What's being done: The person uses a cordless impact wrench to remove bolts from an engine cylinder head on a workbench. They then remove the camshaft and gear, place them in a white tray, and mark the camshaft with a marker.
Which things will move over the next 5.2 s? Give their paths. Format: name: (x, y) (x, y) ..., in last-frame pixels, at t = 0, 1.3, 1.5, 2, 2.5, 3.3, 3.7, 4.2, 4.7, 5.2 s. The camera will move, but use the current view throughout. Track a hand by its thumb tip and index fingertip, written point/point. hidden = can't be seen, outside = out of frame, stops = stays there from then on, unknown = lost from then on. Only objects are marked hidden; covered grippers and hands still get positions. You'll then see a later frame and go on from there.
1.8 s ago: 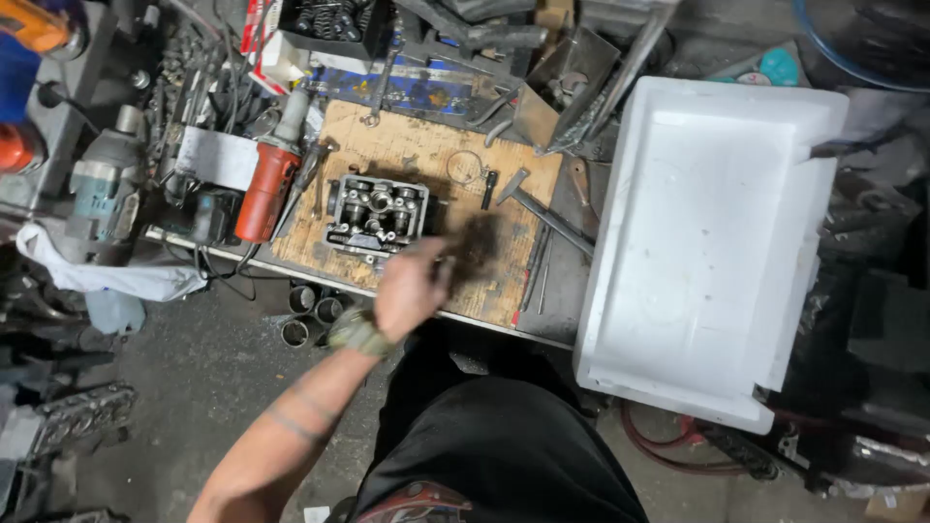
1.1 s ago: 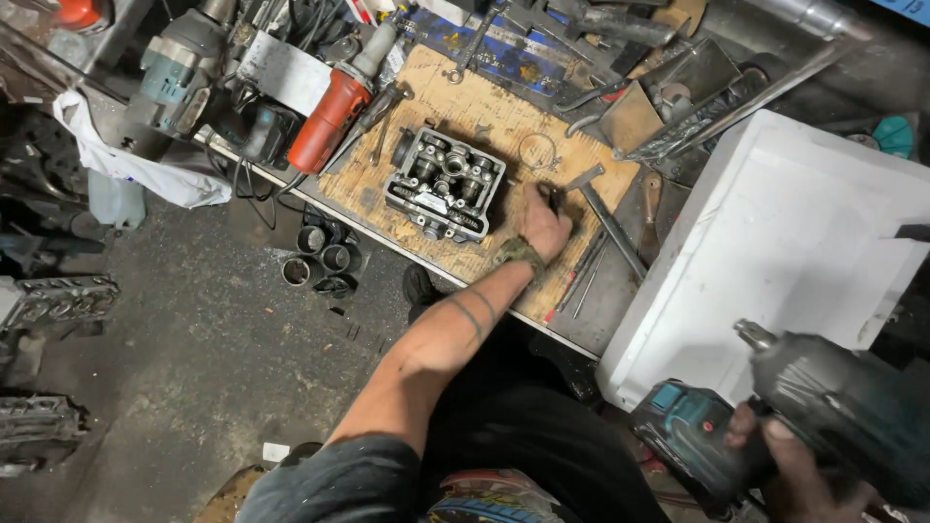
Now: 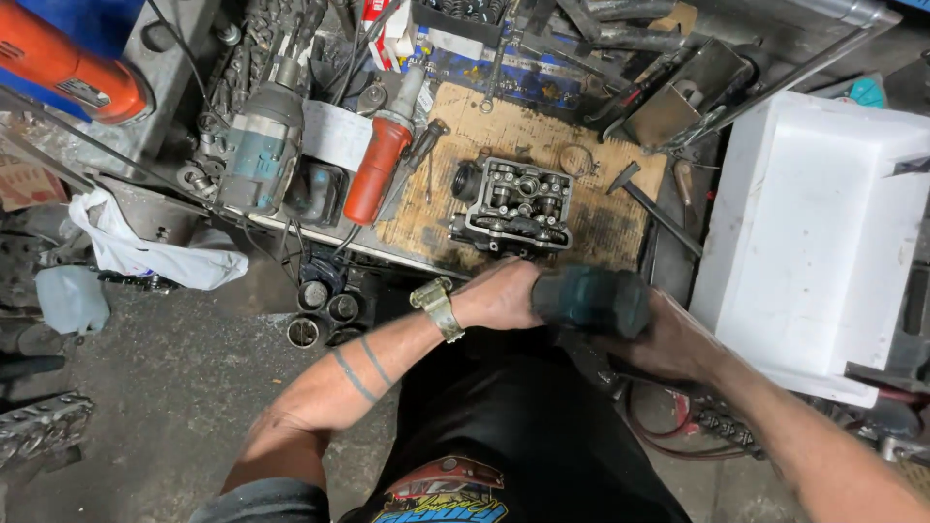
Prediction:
teal cordless impact wrench: (596, 308) (599, 130) (596, 132) (609, 130) (622, 145) (629, 156) (631, 141) (639, 153) (637, 166) (662, 170)
left hand: (552, 318)/(538, 307) (549, 147)/(558, 117) (541, 144)/(558, 122) (558, 138)/(570, 122) (573, 150)/(581, 128) (574, 156)/(585, 133) (583, 157)/(587, 135) (576, 165)/(577, 135) (541, 167)/(555, 138) (536, 165)/(547, 156)
right hand: (597, 345)/(593, 310) (547, 132)/(560, 128) (557, 130)/(564, 140) (554, 129)/(581, 119) (579, 146)/(588, 138) (585, 146)/(594, 147) (590, 146)/(605, 154) (584, 162)/(604, 148) (597, 172)/(606, 164) (611, 170)/(616, 158)

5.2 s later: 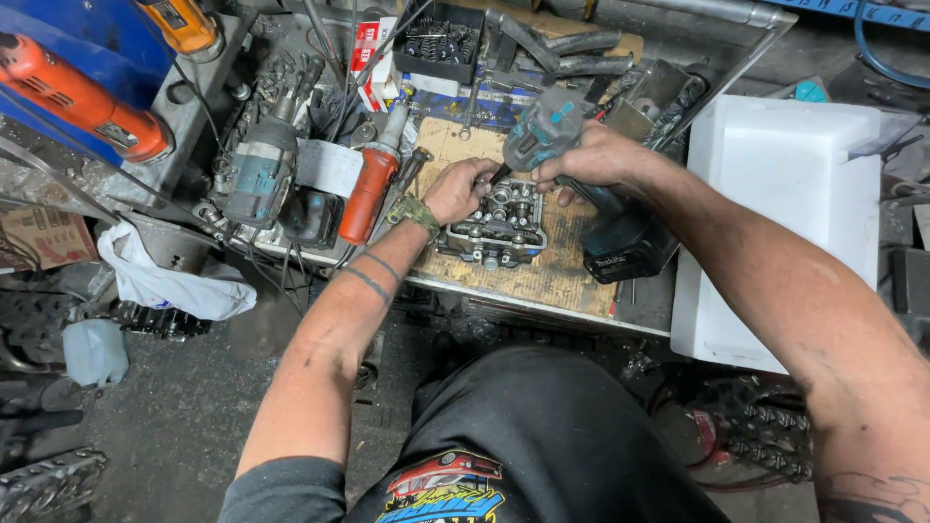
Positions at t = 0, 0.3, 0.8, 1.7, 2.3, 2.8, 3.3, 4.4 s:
teal cordless impact wrench: (581, 177) (578, 189) (624, 213) (597, 273) (611, 287) (590, 285) (546, 256) (523, 211)
black socket extension: (498, 174) (497, 177) (539, 166) (574, 199) (567, 223) (530, 233) (469, 215) hidden
engine cylinder head: (497, 222) (497, 222) (497, 222) (497, 222) (497, 222) (485, 235) (462, 224) (462, 232)
left hand: (486, 188)/(495, 179) (486, 185)/(496, 177) (504, 170)/(513, 160) (548, 185)/(563, 185) (478, 199)/(480, 187) (474, 208)/(474, 201) (421, 226)/(427, 220) (433, 229)/(436, 212)
right hand: (534, 177)/(542, 170) (541, 191)/(547, 178) (606, 204)/(606, 186) (613, 263)/(589, 248) (614, 275)/(597, 260) (584, 276)/(570, 262) (514, 244)/(514, 233) (471, 219)/(495, 214)

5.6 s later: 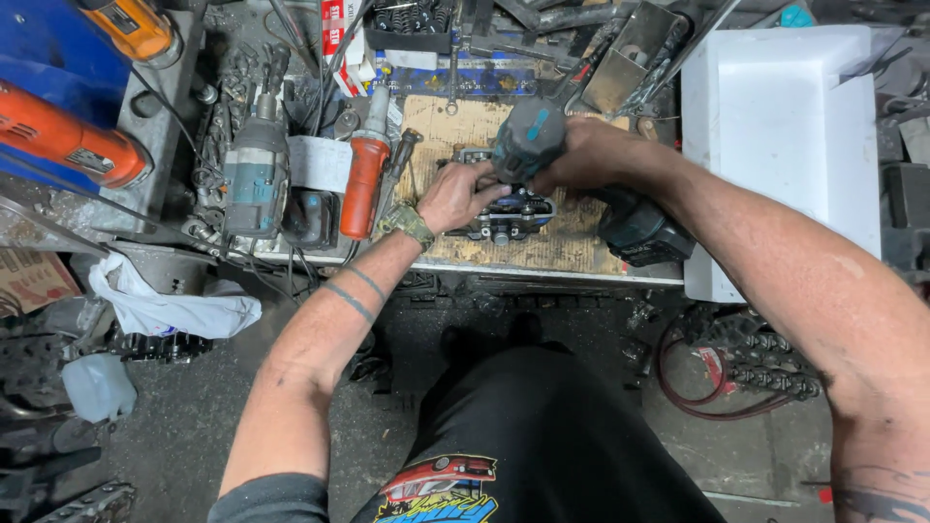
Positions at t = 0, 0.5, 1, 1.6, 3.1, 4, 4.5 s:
teal cordless impact wrench: (574, 174) (574, 161) (582, 176) (585, 178) (559, 162) (580, 163) (577, 160)
left hand: (502, 193)/(501, 182) (508, 186)/(515, 173) (511, 190)/(514, 183) (517, 187)/(510, 181) (512, 166)/(504, 165) (532, 170)/(517, 167) (534, 167)/(520, 161)
right hand: (530, 196)/(546, 186) (553, 187)/(552, 175) (544, 191)/(561, 182) (543, 191)/(559, 183) (528, 162)/(547, 176) (549, 170)/(560, 181) (551, 165)/(566, 176)

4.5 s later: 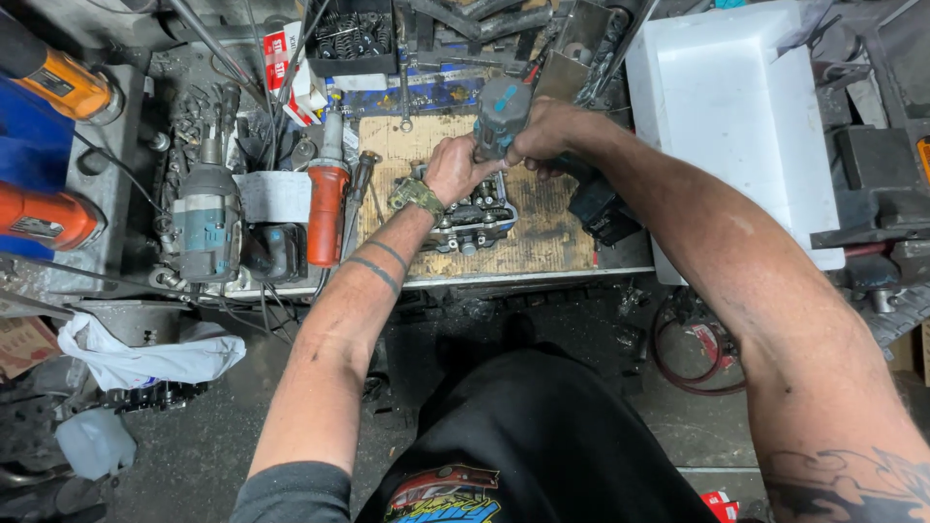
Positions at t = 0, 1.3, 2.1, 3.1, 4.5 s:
teal cordless impact wrench: (538, 151) (541, 175) (550, 167) (570, 180) (573, 187)
left hand: (500, 165)/(486, 162) (503, 190)/(489, 187) (499, 187)/(491, 182) (509, 195)/(499, 195) (486, 202)/(499, 183)
right hand: (513, 161)/(530, 169) (518, 192)/(538, 200) (521, 184)/(527, 170) (543, 195)/(535, 168) (530, 190)/(528, 175)

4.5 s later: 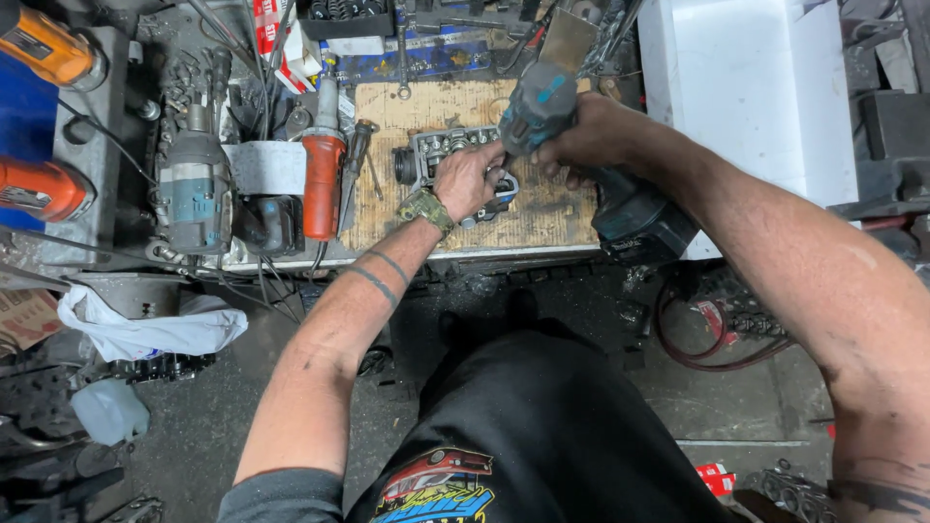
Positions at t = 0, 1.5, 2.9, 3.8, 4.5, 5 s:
teal cordless impact wrench: (584, 160) (577, 153) (390, 157) (410, 149) (563, 157) (573, 154)
black socket extension: (503, 163) (496, 173) hidden hidden hidden (413, 142)
left hand: (492, 171)/(506, 152) (496, 185)/(491, 177) (408, 178)/(400, 187) (411, 168)/(411, 146) (498, 78)/(511, 70) (414, 155)/(404, 153)
right hand: (538, 163)/(536, 146) (526, 166)/(532, 153) (411, 179)/(436, 179) (426, 169)/(434, 155) (560, 190)/(574, 158) (553, 198)/(578, 181)

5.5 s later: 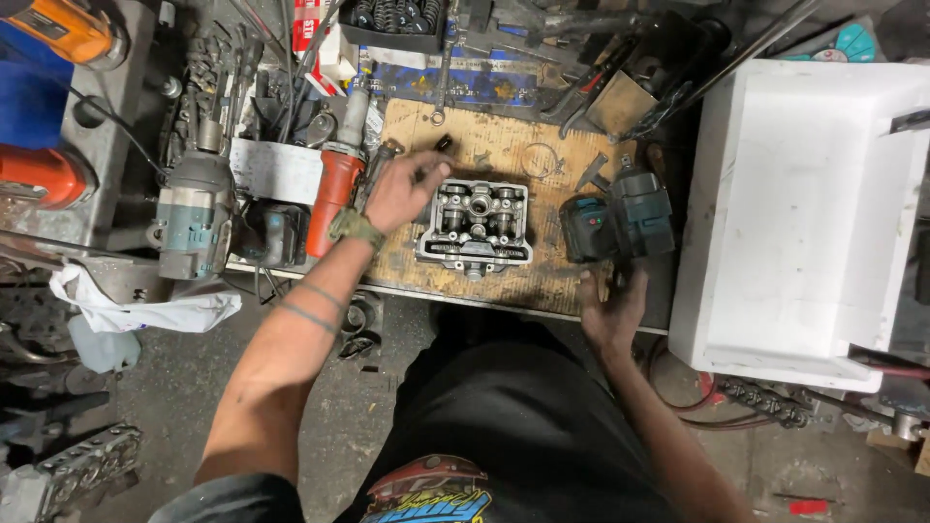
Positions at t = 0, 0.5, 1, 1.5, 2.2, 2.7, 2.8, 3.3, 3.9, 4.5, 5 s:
bunch of steel bolts: hidden hidden (442, 191) (441, 200) (439, 211) (419, 234) (421, 227) (435, 224) (459, 231) (471, 221) (506, 170)
bunch of steel bolts: hidden hidden (519, 193) (523, 199) (528, 208) (537, 216) (539, 218) (549, 226) (502, 230) (511, 222) (526, 181)
left hand: (441, 166)/(445, 165) (441, 199)/(445, 193) (430, 186)/(436, 179) (462, 216)/(464, 205) (439, 217)/(447, 205) (445, 242)/(442, 232) (445, 232)/(437, 223) (460, 232)/(464, 222) (471, 234)/(474, 229) (467, 208)/(473, 208) (507, 154)/(511, 162)
right hand: (585, 269)/(617, 254) (514, 210)/(524, 202) (529, 194)/(521, 185) (491, 214)/(499, 205) (531, 211)/(531, 212) (523, 246)/(520, 237) (525, 243)/(520, 234) (517, 226)/(516, 215) (506, 235)/(494, 226) (513, 205)/(511, 203) (540, 175)/(537, 172)

